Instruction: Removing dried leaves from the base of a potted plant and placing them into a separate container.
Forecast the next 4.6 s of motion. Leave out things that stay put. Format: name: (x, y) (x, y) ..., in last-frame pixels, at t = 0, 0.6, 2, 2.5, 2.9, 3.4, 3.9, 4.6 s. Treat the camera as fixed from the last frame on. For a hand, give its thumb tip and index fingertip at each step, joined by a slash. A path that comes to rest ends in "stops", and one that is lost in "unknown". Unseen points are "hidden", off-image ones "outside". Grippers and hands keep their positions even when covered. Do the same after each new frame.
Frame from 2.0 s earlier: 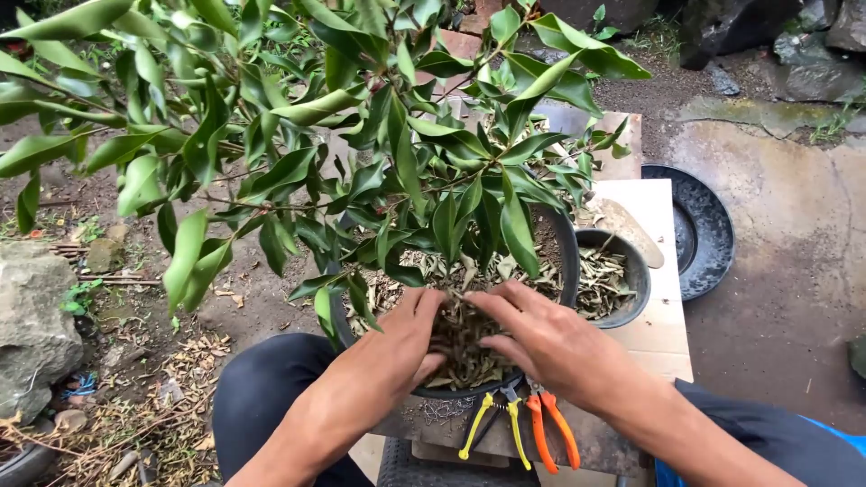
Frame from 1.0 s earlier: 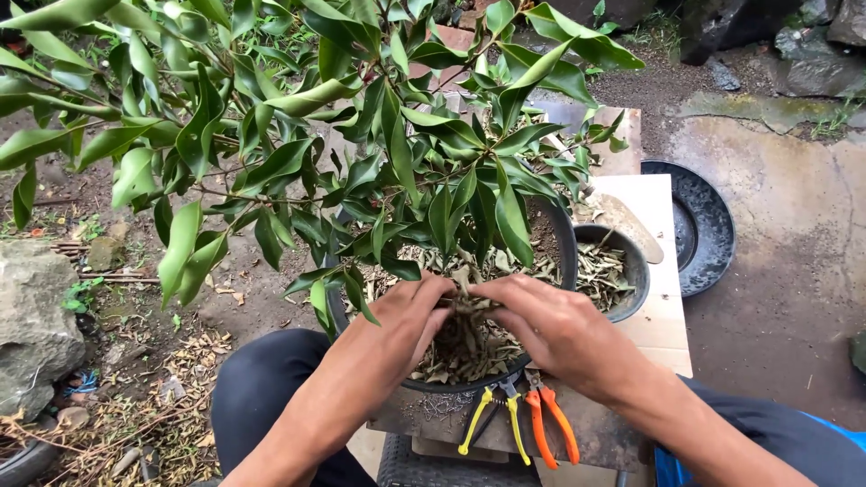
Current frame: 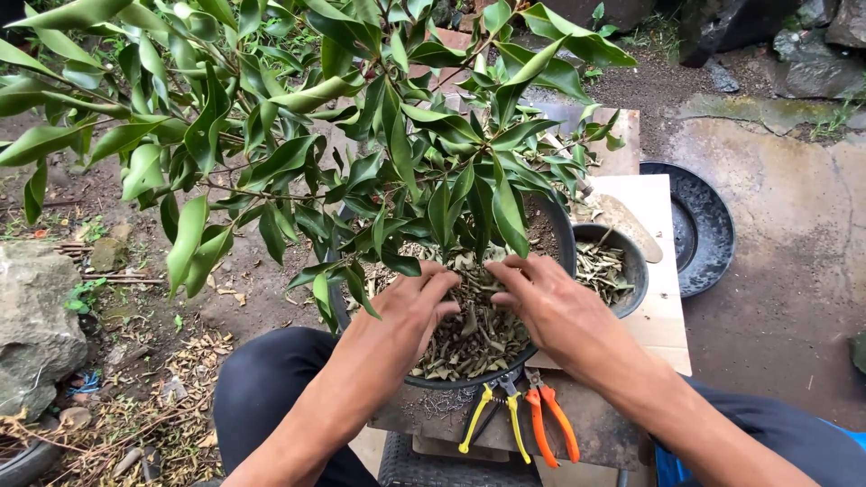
left hand: (452, 317)/(455, 284) (447, 314)/(455, 281) (470, 329)/(461, 267) (461, 363)/(459, 294) (453, 345)/(434, 268) (451, 367)/(456, 285) (453, 316)/(455, 269) (447, 311)/(455, 279)
right hand: (516, 305)/(491, 264) (512, 301)/(490, 271) (535, 277)/(487, 253) (492, 355)/(471, 277) (493, 341)/(489, 257) (486, 354)/(469, 281) (481, 323)/(465, 260) (518, 300)/(485, 277)

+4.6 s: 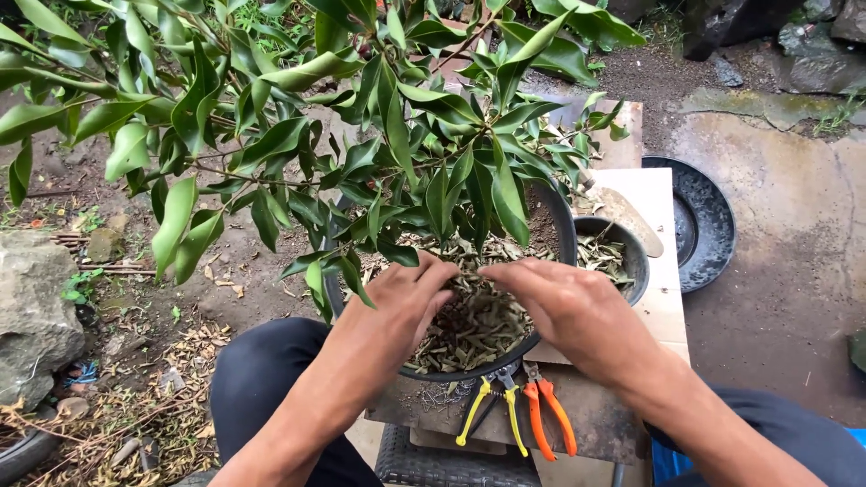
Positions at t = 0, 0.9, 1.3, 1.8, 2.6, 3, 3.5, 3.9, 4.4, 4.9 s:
pile of dried leaves: (471, 314) (471, 306) (464, 305) (466, 299) (476, 304) (476, 304) (449, 306) (459, 310) (470, 303) (468, 315)
left hand: (446, 303)/(454, 271) (444, 348)/(391, 291) (458, 324)/(456, 282) (458, 329)/(459, 268) (452, 314)/(444, 265) (413, 298)/(402, 297) (384, 289)/(405, 252) (431, 299)/(450, 279) (457, 323)/(463, 290) (462, 318)/(459, 286)
right hand: (518, 293)/(485, 269) (617, 259)/(617, 223) (480, 338)/(474, 267) (490, 310)/(485, 268) (523, 277)/(507, 252) (624, 248)/(624, 228) (523, 274)/(487, 257) (512, 293)/(462, 269) (491, 312)/(475, 265) (485, 307)/(473, 284)

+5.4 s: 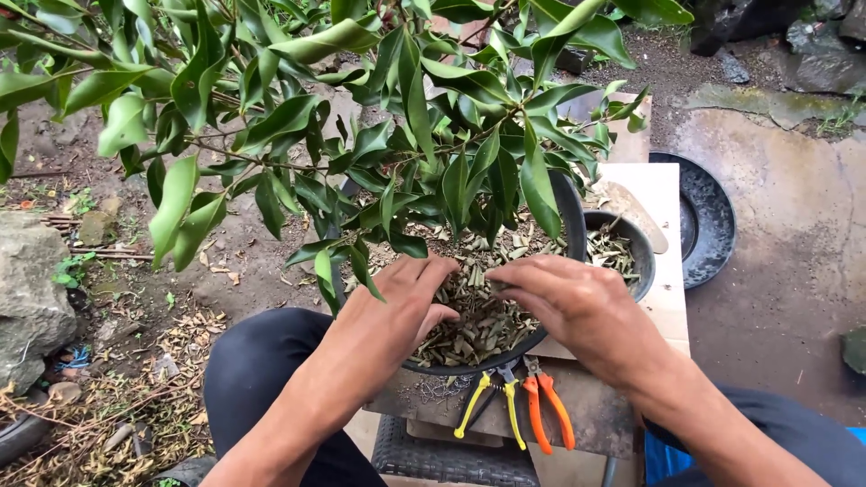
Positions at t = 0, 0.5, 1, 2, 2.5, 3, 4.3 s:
left hand: (454, 320)/(455, 270) (450, 314)/(454, 277) (453, 315)/(447, 281) (453, 319)/(454, 278) (457, 322)/(448, 287) (458, 322)/(453, 280) (472, 364)/(439, 271)
right hand: (508, 301)/(489, 276) (516, 294)/(463, 293) (489, 313)/(476, 297) (517, 289)/(500, 270) (637, 254)/(630, 241) (651, 249)/(637, 251) (513, 350)/(503, 259)

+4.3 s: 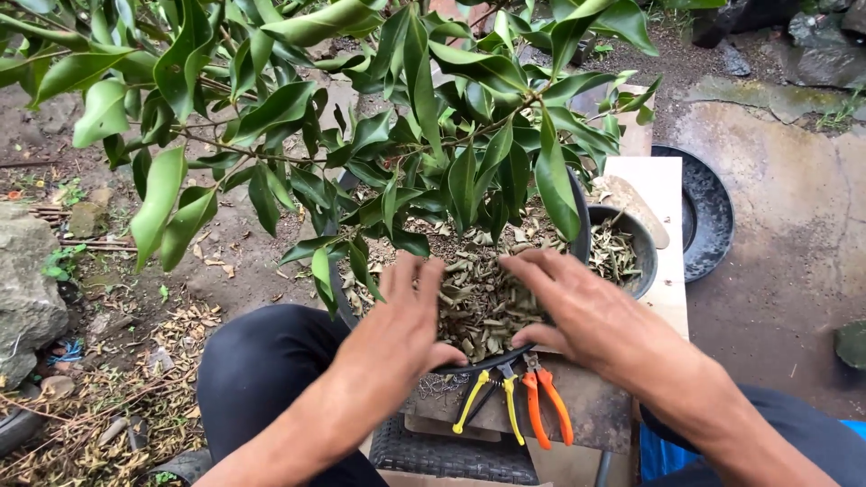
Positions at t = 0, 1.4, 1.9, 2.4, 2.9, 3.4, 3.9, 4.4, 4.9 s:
left hand: (472, 363)/(438, 267) (462, 330)/(468, 256) (456, 356)/(444, 263) (467, 314)/(469, 250) (465, 324)/(447, 248) (461, 318)/(448, 245) (457, 300)/(450, 257) (459, 302)/(454, 271) (453, 302)/(448, 267)
right hand: (514, 348)/(505, 256) (490, 308)/(488, 244) (502, 346)/(492, 256) (497, 299)/(484, 256) (515, 291)/(489, 247) (492, 311)/(493, 247) (512, 295)/(493, 260) (500, 298)/(483, 286) (521, 282)/(508, 258)

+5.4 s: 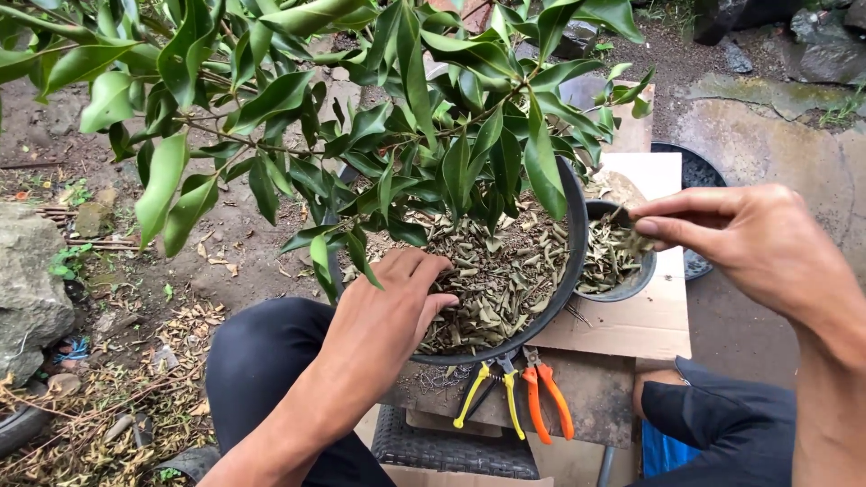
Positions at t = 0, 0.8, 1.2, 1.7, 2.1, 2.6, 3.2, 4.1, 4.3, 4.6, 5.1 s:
pile of dried leaves: (487, 292) (487, 292) (487, 292) (472, 281) (471, 291) (463, 298) (460, 293) (470, 298) (467, 291) (474, 298) (463, 295)
left hand: (453, 297)/(444, 264) (455, 299)/(442, 266) (465, 302)/(439, 247) (491, 306)/(448, 219) (457, 302)/(445, 260) (448, 331)/(442, 267) (442, 350)/(431, 258) (483, 359)/(466, 253) (469, 349)/(455, 241) (465, 343)/(467, 250) (449, 345)/(441, 257)
right hand: (645, 234)/(632, 217) (639, 241)/(638, 226) (617, 213)/(626, 199) (520, 264)/(485, 222) (491, 327)/(480, 252) (487, 332)/(464, 259) (492, 333)/(479, 257) (483, 341)/(472, 259) (482, 321)/(482, 247) (494, 339)/(476, 248) (494, 339)/(475, 259)

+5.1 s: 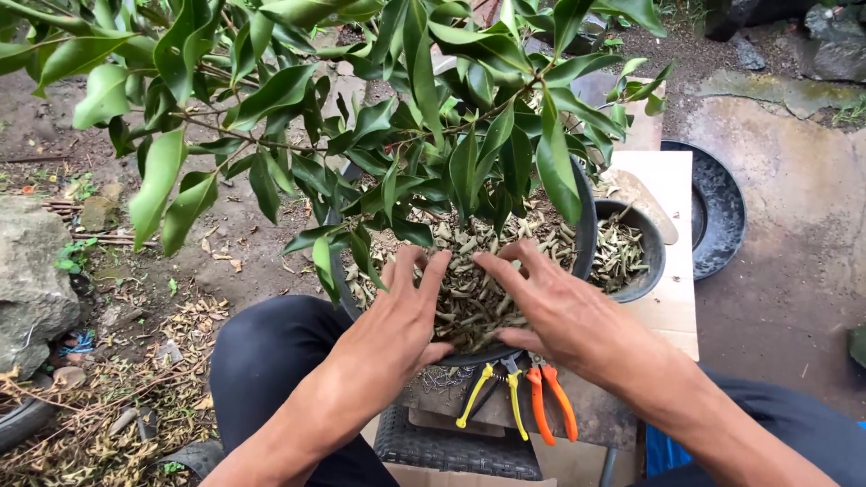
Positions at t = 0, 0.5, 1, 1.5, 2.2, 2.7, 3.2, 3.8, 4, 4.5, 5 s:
pile of dried leaves: (467, 295) (470, 277) (465, 275) (468, 284) (458, 285) (468, 285) (466, 291) (466, 297) (461, 297) (471, 299) (474, 302)
left hand: (451, 345)/(444, 255) (458, 300)/(451, 229) (450, 294)/(462, 242) (480, 311)/(438, 218) (434, 311)/(453, 254) (448, 286)/(459, 243) (434, 287)/(450, 240) (452, 300)/(456, 263) (447, 309)/(440, 257) (441, 289)/(450, 244) (458, 296)/(463, 245)
right hand: (498, 339)/(479, 258) (491, 296)/(490, 236) (482, 291)/(466, 234) (524, 269)/(467, 223) (479, 311)/(469, 258) (496, 289)/(478, 241) (495, 289)/(478, 263) (495, 287)/(473, 260) (479, 291)/(460, 254) (492, 275)/(480, 252) (504, 281)/(474, 259)

